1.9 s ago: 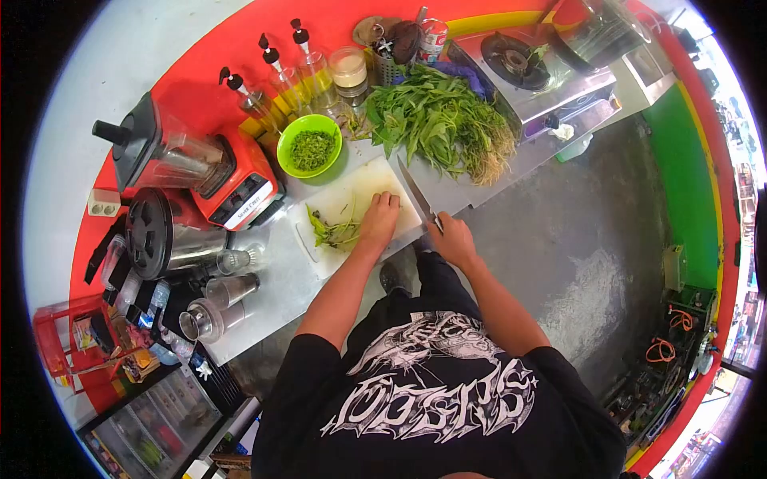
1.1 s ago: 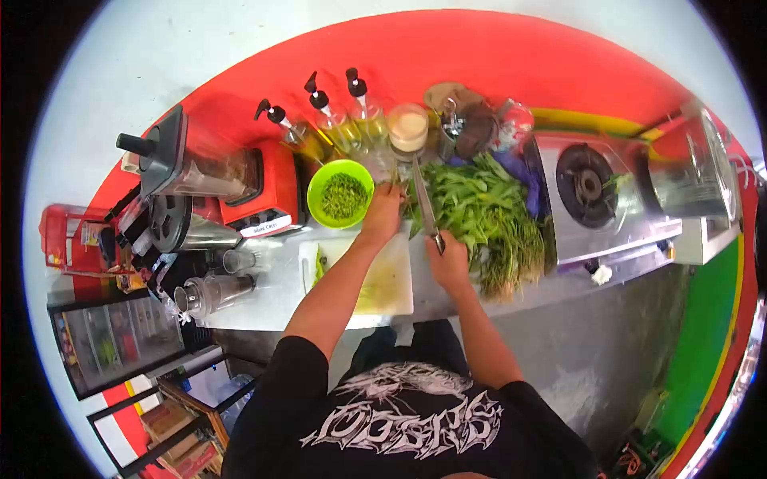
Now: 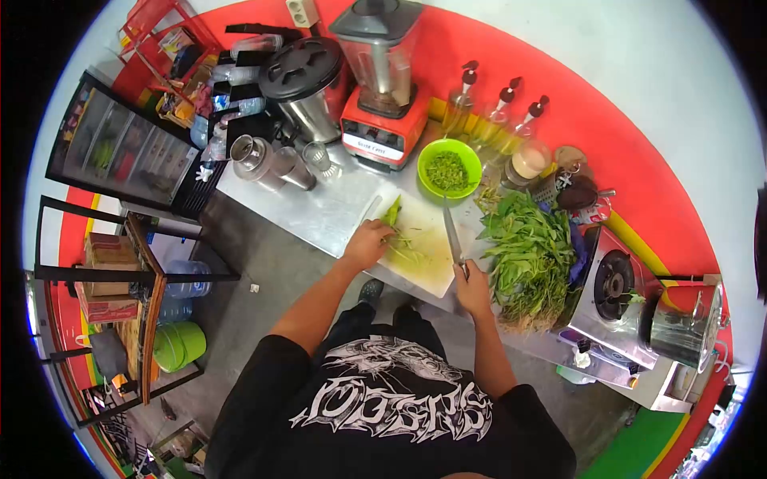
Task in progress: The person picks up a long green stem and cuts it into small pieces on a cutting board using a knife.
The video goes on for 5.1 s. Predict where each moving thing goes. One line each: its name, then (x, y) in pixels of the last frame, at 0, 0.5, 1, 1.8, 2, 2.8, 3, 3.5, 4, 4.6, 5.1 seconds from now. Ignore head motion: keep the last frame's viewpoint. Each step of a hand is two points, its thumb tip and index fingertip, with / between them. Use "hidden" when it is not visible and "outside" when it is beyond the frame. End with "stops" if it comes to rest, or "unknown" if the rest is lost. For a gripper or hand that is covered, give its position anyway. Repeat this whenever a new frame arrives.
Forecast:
kitchen knife: (454, 241) (436, 254) (396, 233) (441, 273) (448, 285) (459, 282) (456, 284) (428, 274) (423, 271) (413, 251) (437, 258)
small bunch of leafy stems: (395, 230) (391, 224) (366, 223) (380, 220) (378, 225) (378, 225) (378, 225) (388, 217) stops
green leaf sprig: hidden hidden hidden hidden hidden (432, 229) (422, 244) stops
left hand: (385, 241)/(392, 231) (382, 241)/(386, 236) (341, 200)/(343, 197) (404, 235)/(406, 231) (414, 254)/(416, 249) (426, 227)/(432, 225) (411, 249)/(417, 247) (402, 240)/(404, 234) (405, 243)/(406, 240) (404, 244)/(406, 242) (395, 246)/(396, 240)
right hand: (456, 264)/(462, 266) (426, 279)/(435, 278) (387, 255)/(397, 256) (427, 296)/(432, 302) (435, 304)/(440, 309) (444, 302)/(447, 306) (441, 307)/(444, 310) (420, 302)/(427, 305) (419, 300)/(426, 299) (404, 273)/(414, 279) (423, 280)/(431, 286)

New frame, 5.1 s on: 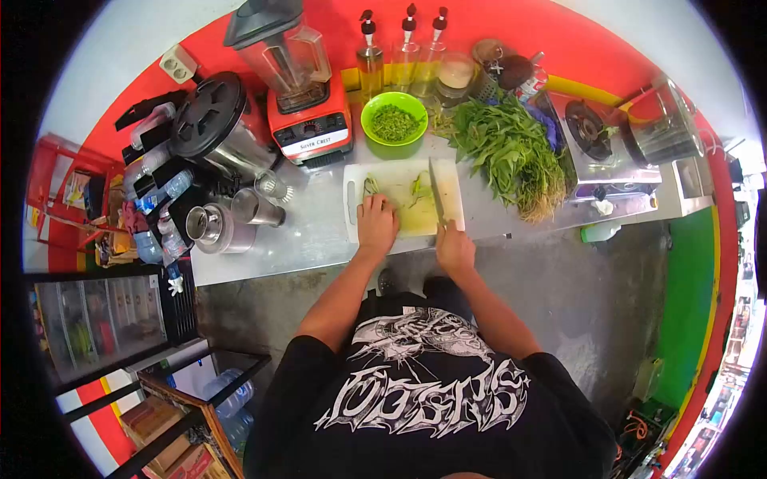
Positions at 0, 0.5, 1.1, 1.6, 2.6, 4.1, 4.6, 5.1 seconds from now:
kitchen knife: (437, 198) (441, 184) (392, 151) (386, 168) (427, 180) (440, 168) (443, 175) (428, 169)
green leaf sprig: (417, 187) (417, 187) (371, 182) hidden hidden hidden hidden hidden
left hand: (394, 213)/(391, 208) (359, 198)/(355, 197) (322, 210)/(322, 211) (350, 207)/(347, 202) (369, 225)/(365, 222) (364, 211)/(361, 209) (393, 216)/(388, 209) (418, 216)/(414, 213)
right hand: (440, 224)/(449, 225) (428, 205)/(439, 208) (382, 181)/(390, 188) (380, 195)/(388, 202) (419, 202)/(426, 203) (433, 189)/(437, 196) (440, 199)/(442, 202) (421, 193)/(425, 200)

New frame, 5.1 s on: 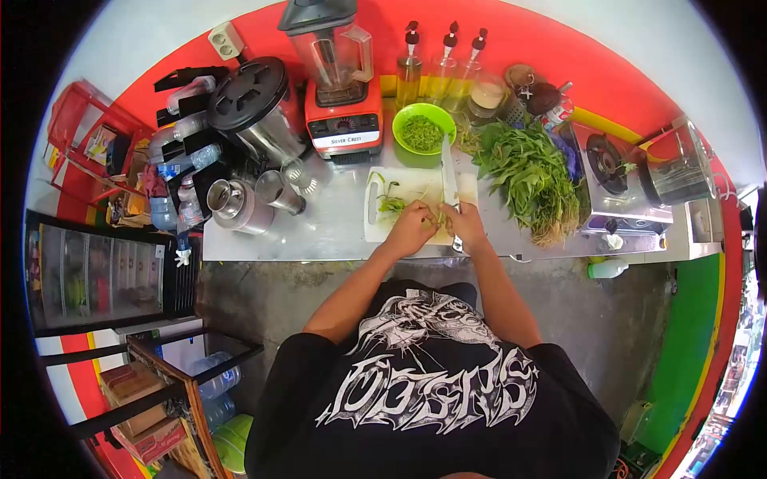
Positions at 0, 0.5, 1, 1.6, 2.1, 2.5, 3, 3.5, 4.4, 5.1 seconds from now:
kitchen knife: (451, 180) (452, 182) (466, 208) (432, 209) (416, 209) (440, 212) (469, 217) (468, 220) (463, 213) (460, 205)
long green stem: (431, 216) (445, 209) (440, 210) (387, 185) (387, 185) (395, 190) (457, 207) (470, 199) (471, 200) (471, 212)
left hand: (436, 224)/(432, 220) (413, 215)/(415, 208) (441, 216)/(443, 208) (376, 207)/(374, 201) (389, 216)/(386, 211) (400, 219)/(396, 217) (420, 228)/(420, 224) (432, 230)/(443, 218) stops
right hand: (442, 202)/(444, 209) (451, 204)/(458, 201) (470, 230)/(477, 220) (435, 232)/(443, 214) (423, 232)/(432, 215) (445, 237)/(451, 231) (465, 243)/(474, 235) (465, 243)/(471, 251) (458, 234)/(468, 238) (459, 229)/(468, 232)

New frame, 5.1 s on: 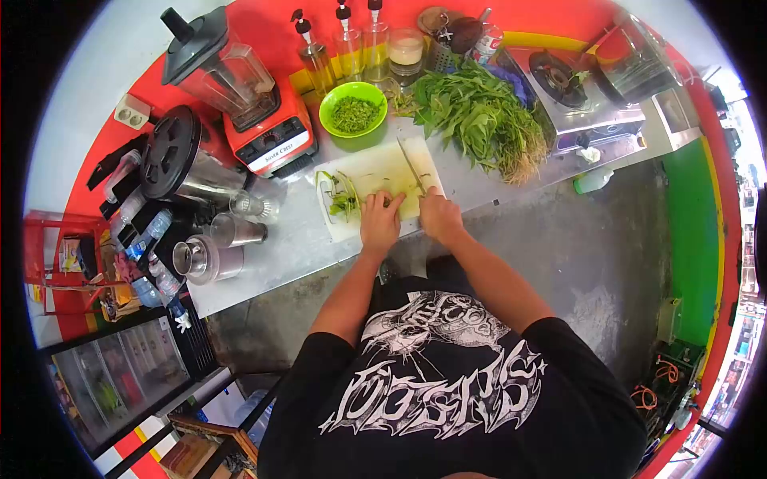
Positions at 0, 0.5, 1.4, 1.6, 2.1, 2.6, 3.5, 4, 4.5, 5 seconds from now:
kitchen knife: (415, 172) (414, 178) (410, 180) (409, 180) (405, 175) (404, 175) (401, 180) (400, 185) (399, 186) (392, 184)
long green stem: (405, 193) (398, 196) (410, 197) (409, 200) (412, 199) (400, 205) (392, 210) (389, 212) stops
right hand: (421, 197)/(433, 196) (418, 201)/(430, 203) (414, 204)/(426, 202) (414, 207)/(426, 208) (411, 198)/(423, 200) (409, 196)/(421, 196) (408, 204)/(419, 198) (406, 210)/(420, 209) stops

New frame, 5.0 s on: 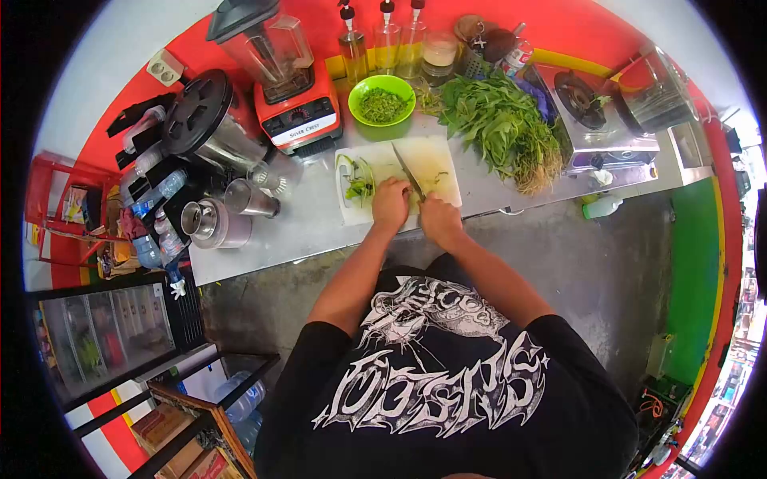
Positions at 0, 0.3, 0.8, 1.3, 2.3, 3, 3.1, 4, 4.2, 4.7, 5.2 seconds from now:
kitchen knife: (411, 177) (432, 180) (441, 171) (441, 169) (426, 173) (422, 173) (422, 171) (419, 177) (417, 170) (412, 172) (410, 175)
right hand: (420, 201)/(433, 201) (439, 206)/(451, 207) (451, 197)/(460, 196) (447, 194)/(458, 194) (434, 199)/(445, 198) (431, 204)/(444, 197) (431, 199)/(444, 194) (429, 204)/(439, 199) (429, 194)/(437, 187) (426, 203)/(432, 190) (424, 205)/(429, 198)

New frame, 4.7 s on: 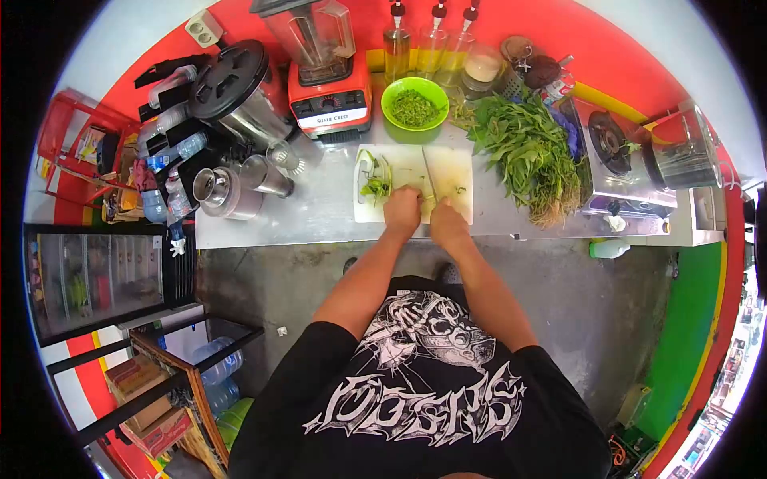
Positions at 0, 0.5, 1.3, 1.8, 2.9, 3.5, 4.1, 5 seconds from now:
kitchen knife: (431, 182) (429, 184) (427, 188) (426, 184) (422, 190) (422, 193) (419, 184) (417, 190)
right hand: (438, 215)/(447, 203) (436, 217)/(443, 210) (434, 222)/(441, 213) (435, 221)/(442, 210) (426, 222)/(438, 217) stops

